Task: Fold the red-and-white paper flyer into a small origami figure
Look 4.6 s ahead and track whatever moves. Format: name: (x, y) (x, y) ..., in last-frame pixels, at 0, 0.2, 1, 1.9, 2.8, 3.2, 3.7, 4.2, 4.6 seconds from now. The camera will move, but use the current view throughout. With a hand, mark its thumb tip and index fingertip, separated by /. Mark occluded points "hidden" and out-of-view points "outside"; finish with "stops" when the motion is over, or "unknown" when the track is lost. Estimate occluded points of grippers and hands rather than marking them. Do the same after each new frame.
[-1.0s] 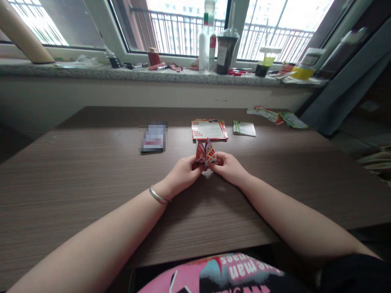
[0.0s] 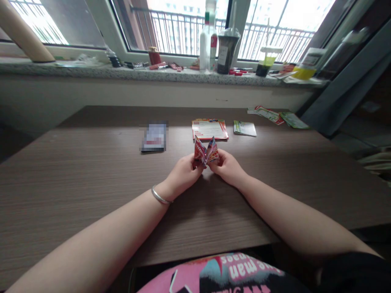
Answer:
folded red-and-white paper flyer: (206, 153) (205, 153) (206, 151) (208, 159) (208, 162) stops
left hand: (206, 165)/(207, 162) (205, 167)/(207, 162) (203, 153)/(202, 151) (206, 156)/(202, 157) (210, 159)/(205, 160) (209, 160)/(206, 160) (208, 163)/(207, 163) (206, 165)/(207, 165) (208, 168)/(208, 165)
right hand: (204, 165)/(205, 159) (204, 165)/(206, 160) (213, 152)/(216, 153) (214, 155)/(215, 153) (209, 161)/(211, 161) (209, 161)/(212, 161) (209, 165)/(212, 164) (210, 165)/(211, 164) (207, 167)/(209, 164)

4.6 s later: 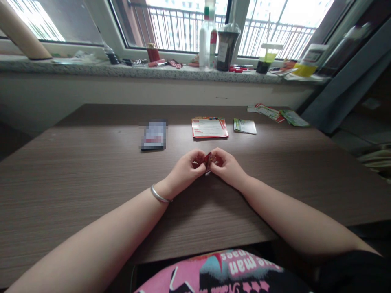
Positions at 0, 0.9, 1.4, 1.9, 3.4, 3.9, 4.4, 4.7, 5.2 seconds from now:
folded red-and-white paper flyer: (208, 163) (207, 153) (205, 152) (205, 152) (205, 149) stops
left hand: (208, 166)/(208, 163) (211, 167)/(208, 156) (210, 166)/(208, 163) (208, 167)/(207, 165) (206, 156)/(206, 157) (200, 152)/(201, 148) (208, 156)/(204, 147) (203, 154)/(205, 150) (207, 158)/(206, 155)
right hand: (207, 165)/(209, 162) (206, 162)/(210, 155) (204, 164)/(207, 158) (204, 164)/(206, 157) (206, 159)/(206, 159) (215, 149)/(215, 151) (209, 158)/(212, 148) (209, 156)/(212, 149) (207, 159)/(213, 146)

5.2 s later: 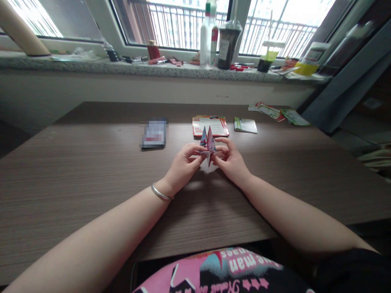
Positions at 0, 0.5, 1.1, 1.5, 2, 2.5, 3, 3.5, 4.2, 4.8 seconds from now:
left hand: (208, 156)/(207, 153) (204, 150)/(200, 151) (203, 151)/(192, 147) (208, 154)/(204, 150) (211, 161)/(207, 152) (211, 161)/(206, 149) (206, 161)/(204, 151) (208, 163)/(206, 151) (210, 161)/(205, 152) (210, 157)/(208, 157)
right hand: (208, 157)/(214, 144) (216, 148)/(219, 150) (215, 148)/(220, 150) (209, 154)/(217, 150) (206, 160)/(213, 150) (205, 158)/(208, 152) (205, 161)/(207, 151) (206, 163)/(208, 152) (204, 160)/(208, 151) (210, 154)/(214, 155)

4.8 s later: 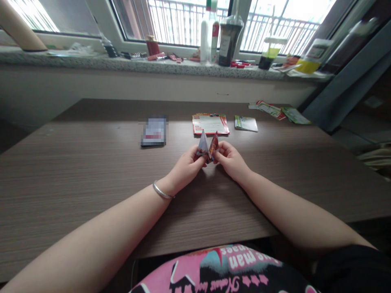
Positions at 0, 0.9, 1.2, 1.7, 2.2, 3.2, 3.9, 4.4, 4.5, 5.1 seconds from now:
folded red-and-white paper flyer: (208, 148) (207, 157) (208, 158) (209, 158) (209, 160) (205, 162) (206, 160) (207, 161) (207, 161) (208, 156)
left hand: (210, 155)/(209, 154) (210, 155)/(206, 154) (209, 156)/(206, 155) (209, 158)/(207, 158) (211, 156)/(208, 156) (211, 155)/(208, 153) (206, 162)/(206, 152) (205, 164)/(203, 160) (205, 165)/(203, 161) (204, 162)/(209, 158)
right hand: (210, 152)/(214, 152) (209, 156)/(212, 156) (208, 157)/(211, 158) (208, 159)/(211, 159) (209, 156)/(211, 155) (206, 160)/(207, 156) (208, 162)/(208, 159) (205, 172)/(205, 160) (205, 172)/(206, 159) (209, 164)/(207, 155)

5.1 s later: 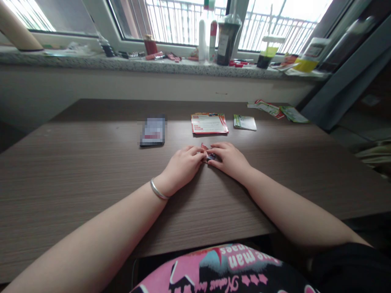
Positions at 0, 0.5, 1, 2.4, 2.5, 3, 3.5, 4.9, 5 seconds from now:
folded red-and-white paper flyer: (207, 155) (206, 151) (208, 153) (206, 157) (205, 157) (203, 159) (204, 161) (207, 164) (207, 164)
left hand: (204, 161)/(208, 157) (206, 172)/(208, 155) (205, 173)/(206, 155) (201, 165)/(207, 157) (201, 164)/(206, 159) (197, 163)/(199, 160) (200, 162)/(195, 162) (198, 163)/(200, 163) (198, 164)/(200, 163)
right hand: (208, 162)/(207, 153) (212, 165)/(204, 156) (213, 166)/(208, 159) (207, 156)/(204, 145) (206, 157)/(202, 146) (205, 166)/(199, 155) (212, 164)/(211, 162) (218, 164)/(218, 165) (218, 164)/(219, 165)

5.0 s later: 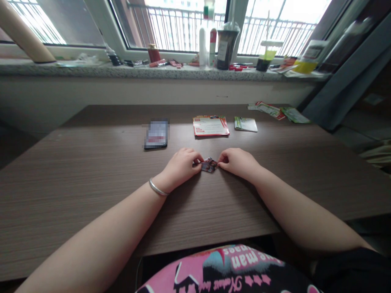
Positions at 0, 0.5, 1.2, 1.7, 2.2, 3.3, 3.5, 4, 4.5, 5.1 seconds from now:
right hand: (220, 164)/(220, 166) (218, 164)/(216, 165) (216, 165)/(213, 162) (214, 165)/(209, 164) (214, 165)/(214, 166) (217, 164)/(215, 162) (215, 165)/(214, 165) (215, 165)/(214, 166) (218, 163)/(216, 164) (212, 164)/(212, 165)

